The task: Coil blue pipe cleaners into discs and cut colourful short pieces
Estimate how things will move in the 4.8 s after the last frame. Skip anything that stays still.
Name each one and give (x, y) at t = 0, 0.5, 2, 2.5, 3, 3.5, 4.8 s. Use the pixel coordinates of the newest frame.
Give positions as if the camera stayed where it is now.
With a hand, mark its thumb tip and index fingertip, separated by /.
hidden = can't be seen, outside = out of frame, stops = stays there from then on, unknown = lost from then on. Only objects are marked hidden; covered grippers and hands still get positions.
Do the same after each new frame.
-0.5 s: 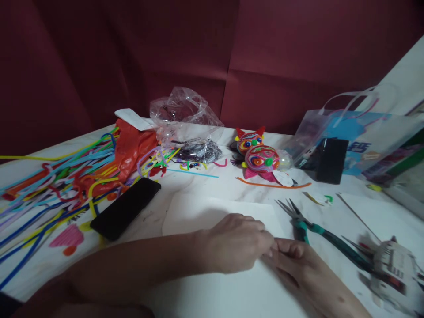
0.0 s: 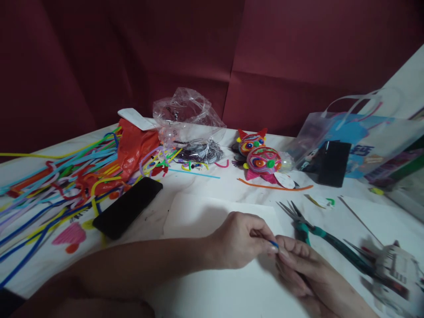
blue pipe cleaner coil: (274, 245) (275, 239) (265, 244) (273, 245) (274, 243) (270, 248) (270, 248)
left hand: (278, 251)/(277, 249) (288, 245)/(274, 242) (265, 247)/(267, 251) (275, 249)/(275, 249) (277, 248)/(275, 245) (269, 247)/(271, 252) (274, 255)/(272, 256)
right hand: (276, 245)/(282, 264) (274, 242)/(277, 260) (268, 240)/(276, 262) (274, 244)/(283, 262) (275, 242)/(282, 264) (271, 244)/(284, 268) (270, 245)/(277, 263)

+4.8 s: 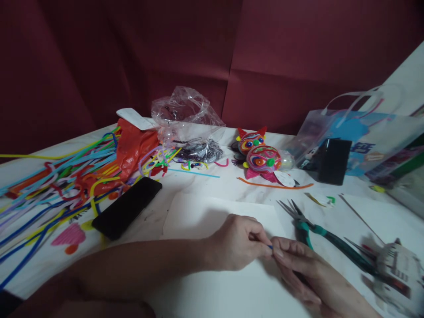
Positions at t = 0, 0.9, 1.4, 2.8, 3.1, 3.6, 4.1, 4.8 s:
blue pipe cleaner coil: (270, 247) (268, 246) (267, 245) (270, 240) (274, 238) (274, 235) (274, 246) (276, 250)
left hand: (274, 255)/(272, 255) (264, 245)/(268, 252) (266, 245)/(267, 252) (272, 245)/(271, 250) (279, 242)/(275, 244) (279, 242)/(279, 241) (276, 251)/(274, 257) (277, 242)/(278, 255)
right hand: (270, 245)/(277, 262) (264, 240)/(271, 261) (265, 241)/(276, 265) (271, 241)/(275, 258) (275, 244)/(271, 258) (276, 238)/(281, 255) (274, 244)/(282, 261) (277, 239)/(279, 262)

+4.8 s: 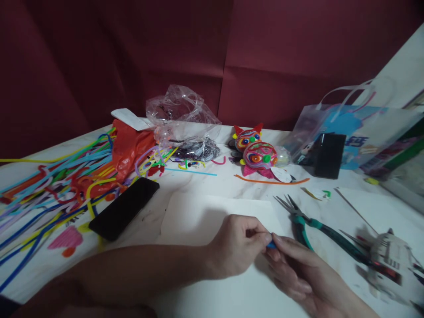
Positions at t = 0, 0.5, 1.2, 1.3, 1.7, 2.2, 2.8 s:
blue pipe cleaner coil: (271, 245) (269, 238) (273, 235) (272, 235) (278, 236) (271, 229) (267, 234)
left hand: (272, 237)/(273, 249) (268, 234)/(274, 243) (272, 236)/(277, 246) (271, 236)/(277, 245) (280, 234)/(279, 238) (270, 227)/(265, 229) (267, 238)/(261, 241)

